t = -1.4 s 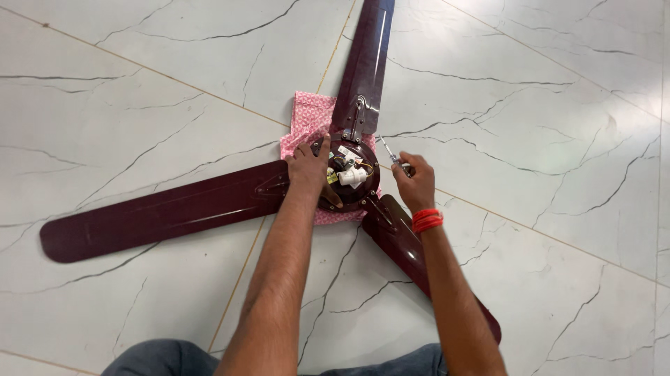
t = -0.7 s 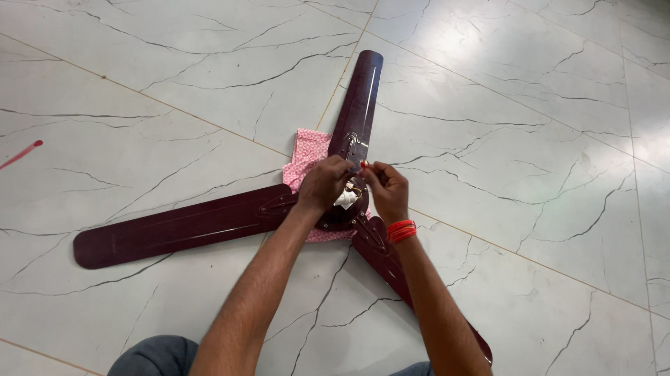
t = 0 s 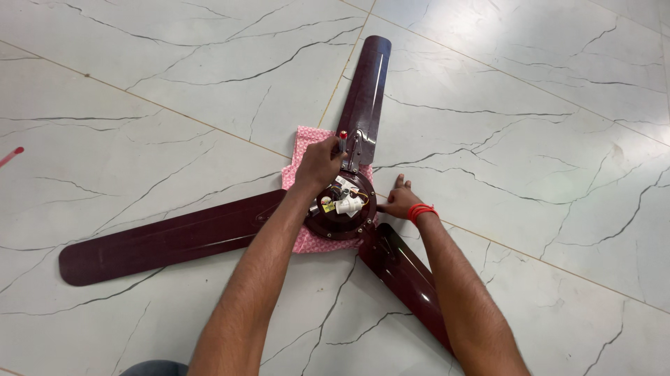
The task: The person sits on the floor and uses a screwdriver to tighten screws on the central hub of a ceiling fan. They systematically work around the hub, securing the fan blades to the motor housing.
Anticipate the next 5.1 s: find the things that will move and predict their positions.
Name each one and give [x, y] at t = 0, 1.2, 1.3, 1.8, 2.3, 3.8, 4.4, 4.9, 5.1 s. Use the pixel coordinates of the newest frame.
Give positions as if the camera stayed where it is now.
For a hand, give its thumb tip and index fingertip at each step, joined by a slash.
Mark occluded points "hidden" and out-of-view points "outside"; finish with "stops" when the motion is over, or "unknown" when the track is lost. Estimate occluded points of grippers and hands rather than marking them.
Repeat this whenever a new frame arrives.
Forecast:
left hand: [346, 154]/[341, 147] [356, 156]/[365, 125] [356, 147]/[365, 127] [362, 147]/[366, 135] [352, 150]/[354, 139] [358, 151]/[364, 135] [348, 149]/[355, 137] [356, 157]/[352, 136] [356, 154]/[355, 121]
right hand: [375, 207]/[390, 208] [379, 215]/[388, 210] [382, 213]/[387, 209] [379, 217]/[387, 209] [382, 216]/[389, 210] [389, 212]/[391, 210] [389, 213]/[389, 211] [384, 217]/[393, 210] [384, 217]/[394, 210]

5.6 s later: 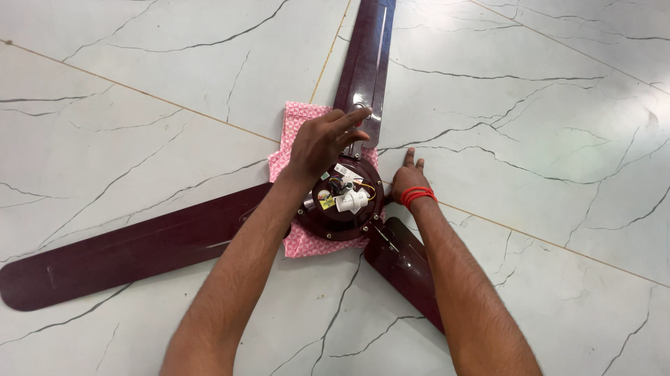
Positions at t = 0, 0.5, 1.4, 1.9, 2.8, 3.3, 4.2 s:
clear-handled screwdriver with red cap: hidden hidden hidden [324, 140] [262, 207] [266, 201] hidden
left hand: [368, 139]/[370, 106] [345, 134]/[368, 106] [363, 136]/[364, 110] [328, 132]/[338, 104] [258, 214]/[250, 196] [264, 201]/[269, 176] [293, 195]/[295, 168]

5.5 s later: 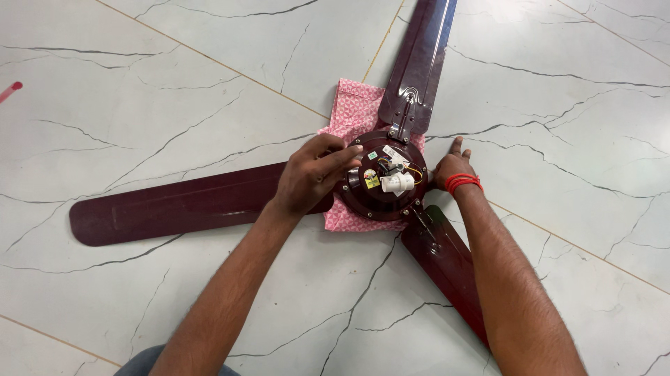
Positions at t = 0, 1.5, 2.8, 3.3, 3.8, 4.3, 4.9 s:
clear-handled screwdriver with red cap: hidden hidden hidden [328, 181] [329, 169] [336, 171] [342, 165]
left hand: [358, 165]/[360, 148] [360, 170]/[366, 153] [352, 171]/[361, 150] [321, 186]/[327, 168] [322, 170]/[330, 156] [326, 174]/[337, 158] [341, 155]/[354, 139]
right hand: [430, 177]/[435, 172] [430, 178]/[434, 171] [344, 226]/[348, 217] stops

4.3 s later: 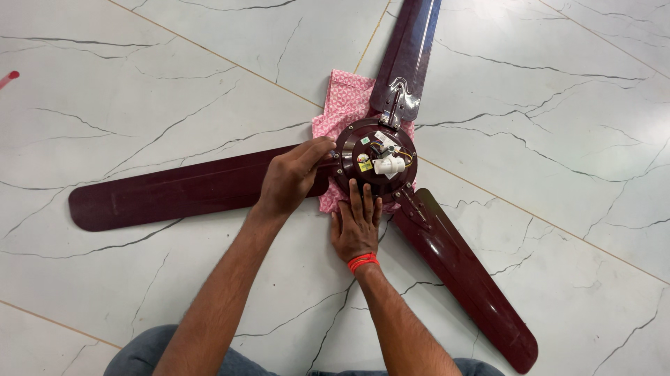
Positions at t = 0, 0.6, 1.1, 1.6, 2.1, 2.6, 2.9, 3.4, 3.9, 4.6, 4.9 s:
clear-handled screwdriver with red cap: [330, 155] [336, 149] [337, 151] [335, 166] [338, 166] [341, 166] [343, 166] hidden hidden hidden [343, 165]
left hand: [320, 158]/[331, 142] [334, 140]/[347, 123] [336, 152]/[337, 145] [334, 169]/[336, 163] [343, 163]/[352, 150] [343, 171]/[355, 150] [353, 173]/[346, 156] [347, 169]/[359, 140] [346, 170]/[349, 146] [345, 168]/[355, 141] [350, 170]/[346, 152]

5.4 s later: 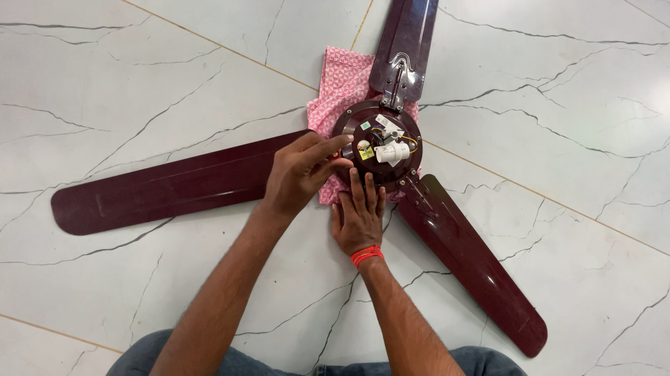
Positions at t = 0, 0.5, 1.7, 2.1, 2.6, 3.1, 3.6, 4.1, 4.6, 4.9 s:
clear-handled screwdriver with red cap: [335, 156] [364, 190] [414, 248] [405, 236] [382, 247] [379, 236] [364, 229] [449, 220] [455, 184] [443, 189]
left hand: [350, 166]/[347, 135] [340, 176]/[352, 162] [329, 216]/[351, 192] [322, 220]/[353, 191] [323, 218]/[349, 189] [322, 217]/[349, 187] [329, 216]/[348, 187] [331, 217]/[350, 192] [365, 225]/[363, 188] [367, 224]/[362, 186]
right hand: [335, 205]/[341, 195] [335, 205]/[340, 194] [351, 218]/[349, 203] [399, 258]/[394, 252] [381, 245]/[378, 248] [386, 242]/[391, 241] [367, 231]/[368, 228] [422, 224]/[477, 199] [430, 184]/[497, 168] [420, 189]/[477, 179]

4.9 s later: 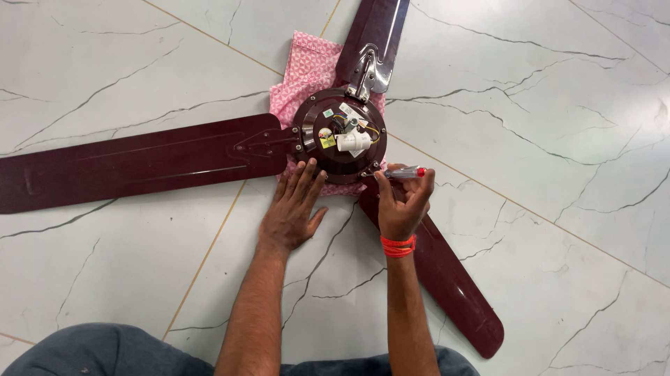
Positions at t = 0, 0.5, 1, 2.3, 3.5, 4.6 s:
right hand: [379, 175]/[432, 164] [376, 176]/[427, 168] [398, 173]/[414, 161] [388, 176]/[399, 166] [388, 178]/[406, 159] [403, 172]/[424, 162]

